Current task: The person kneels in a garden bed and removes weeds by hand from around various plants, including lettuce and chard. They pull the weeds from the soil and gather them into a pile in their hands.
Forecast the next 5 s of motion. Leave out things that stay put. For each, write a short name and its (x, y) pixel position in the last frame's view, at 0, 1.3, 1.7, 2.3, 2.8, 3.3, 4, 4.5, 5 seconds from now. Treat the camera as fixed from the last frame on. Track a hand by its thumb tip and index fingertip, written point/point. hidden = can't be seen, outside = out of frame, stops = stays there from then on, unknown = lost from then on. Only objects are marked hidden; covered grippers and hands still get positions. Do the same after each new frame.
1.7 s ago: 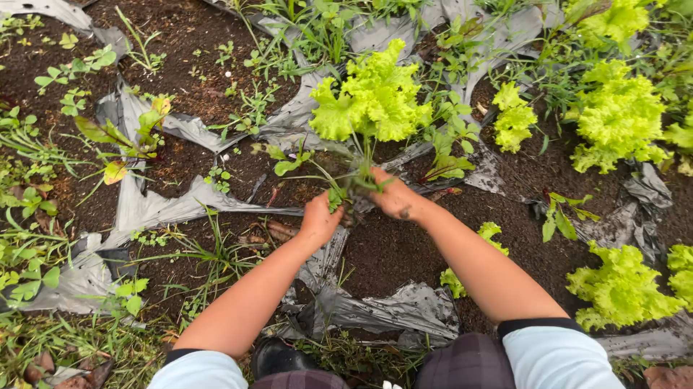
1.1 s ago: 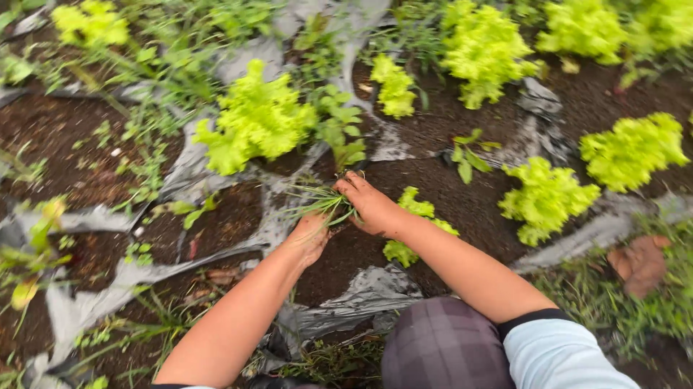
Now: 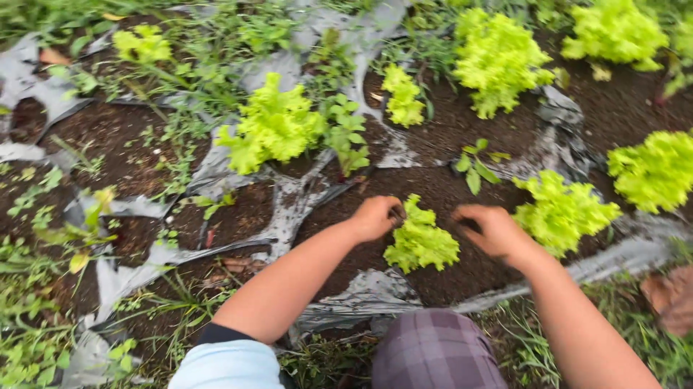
broad-leaved weed: (344, 124) (344, 124) (344, 124) (354, 115) (342, 113) (347, 110) (330, 106) stops
left hand: (400, 220)/(402, 215) (327, 152)/(327, 151) (341, 149)/(340, 145) (322, 154)/(319, 144) (304, 175)/(305, 169) (309, 158)/(308, 159) (280, 157)/(279, 154) (287, 149)/(281, 137) (279, 153)/(272, 137)
right hand: (463, 232)/(453, 221) (333, 149)/(339, 146) (331, 143)/(338, 144) (338, 144)/(341, 140) (330, 144)/(334, 130) (338, 143)/(342, 143) (316, 138)/(316, 137) (319, 126)/(329, 119) (314, 130)/(318, 121)

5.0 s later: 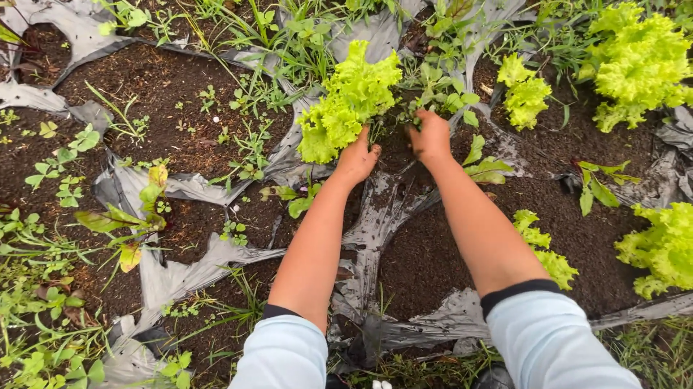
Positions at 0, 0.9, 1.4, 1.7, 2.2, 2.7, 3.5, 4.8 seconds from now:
broad-leaved weed: (432, 92) (417, 74) (406, 81) (408, 65) (407, 72) (445, 99) (467, 85) (445, 79)
left hand: (379, 151)/(366, 129) (379, 153)/(365, 130) (376, 151)/(361, 131) (378, 152)/(362, 131) (378, 151)/(363, 130) (390, 153)/(381, 135) (406, 133)/(398, 135) (398, 155)/(389, 142)
right hand: (409, 125)/(414, 114) (404, 118)/(409, 108) (387, 129)/(387, 109) (397, 104)/(400, 87) (396, 110)/(396, 96) (433, 126)/(442, 121) (469, 107)/(480, 97) (442, 106)/(446, 94)

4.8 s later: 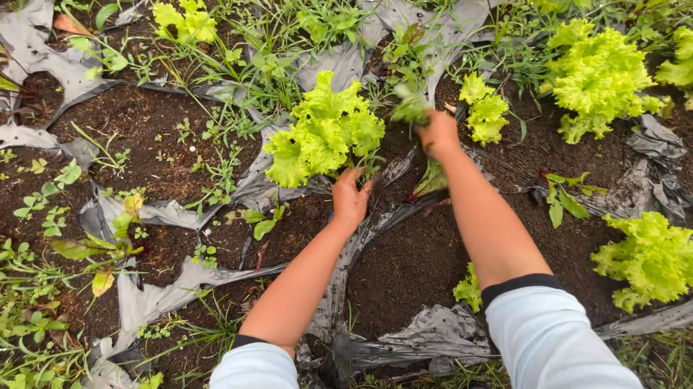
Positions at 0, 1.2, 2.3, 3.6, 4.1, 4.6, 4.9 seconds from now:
broad-leaved weed: (412, 106) (381, 112) (334, 195) (374, 257) stops
small grass sprig: (368, 166) (364, 179) (364, 179) (335, 195) (340, 194) (323, 197) (293, 209)
left hand: (370, 181)/(361, 168) (358, 189)/(350, 169) (312, 219)/(303, 197) (325, 205)/(324, 194) (327, 204)/(326, 204) (328, 213)/(323, 212) (291, 215)/(300, 216)
right hand: (415, 130)/(419, 118) (403, 129)/(400, 119) (358, 193)/(353, 177) (393, 274)/(389, 255) (392, 275)/(387, 253) (388, 274)/(384, 247) (390, 270)/(386, 245)

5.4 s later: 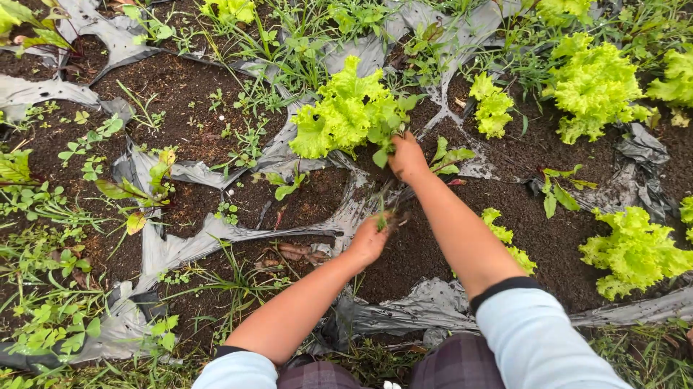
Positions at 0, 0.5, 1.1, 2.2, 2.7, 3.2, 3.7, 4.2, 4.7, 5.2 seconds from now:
broad-leaved weed: (388, 132) (412, 193) (393, 229) (516, 343) (562, 384) outside hidden hidden hidden hidden
handful of small leafy weeds: hidden hidden hidden hidden hidden (418, 282) (281, 262) (296, 264) (291, 253) (285, 259)
left hand: (388, 226)/(392, 218) (376, 244)/(376, 226) (381, 252)/(376, 239) (379, 258)/(384, 246) (361, 250)/(361, 241) (332, 251)/(338, 246) (277, 298)/(279, 273) (258, 280)/(252, 260) (279, 266)/(281, 254) (268, 288)/(273, 272)
right hand: (391, 159)/(391, 143) (425, 217)/(420, 202) (399, 277)/(389, 235) (548, 381)/(521, 355) outside (430, 285)/(413, 273) (304, 272)/(299, 274) (311, 264)/(300, 255) (301, 250)/(290, 240) (294, 261)/(286, 250)

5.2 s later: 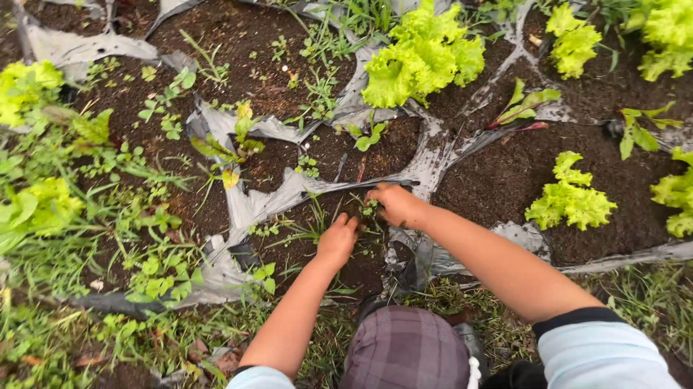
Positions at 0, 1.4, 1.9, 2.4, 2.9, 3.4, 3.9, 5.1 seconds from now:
handful of small leafy weeds: (369, 209) (366, 231) (376, 205) (376, 194) (366, 199) hidden hidden hidden
long-bladed grass clump: (314, 232) (314, 232) (314, 232) (314, 232) (314, 232) (319, 234) (320, 232) (341, 212)
left hand: (354, 237)/(355, 222) (317, 319)/(321, 308) (344, 272)/(353, 271) (367, 238)/(363, 224) (356, 256)/(353, 257) (340, 291)/(335, 280) (316, 254)/(304, 242) (324, 246)/(316, 230)
right hand: (379, 209)/(369, 200) (382, 246)/(369, 232) (388, 210)/(376, 198) (380, 202)/(374, 190) (371, 207)/(363, 193) (337, 245)/(335, 231) (338, 237)/(333, 229) (374, 202)/(367, 184)

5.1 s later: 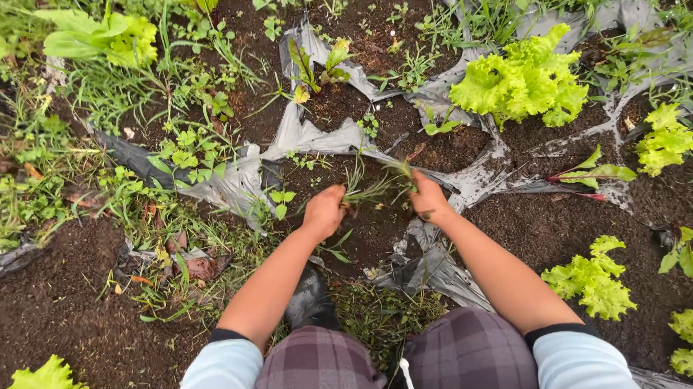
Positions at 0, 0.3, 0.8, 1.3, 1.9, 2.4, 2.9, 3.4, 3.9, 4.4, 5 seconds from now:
long-bladed grass clump: (374, 188) (343, 197) (336, 198) (393, 196) (369, 194) (354, 188) (453, 160) (389, 211) (402, 207) (401, 155) (363, 157)
left hand: (343, 209)/(342, 192) (311, 202)/(316, 190) (320, 203)/(317, 174) (363, 175)/(366, 165) (348, 208)/(352, 197) (339, 225)/(335, 198) (384, 204)/(392, 188) (345, 196)/(345, 177) (375, 196)/(384, 185) (364, 218)/(366, 192) (349, 196)/(353, 178)
right hand: (407, 195)/(408, 176) (377, 214)/(375, 208) (345, 204)/(348, 197) (414, 214)/(412, 207) (382, 175)/(375, 168) (366, 163)/(365, 160) (456, 174)/(452, 175) (405, 221)/(402, 217) (422, 223)/(409, 209) (399, 150)/(404, 135) (376, 139)/(368, 129)

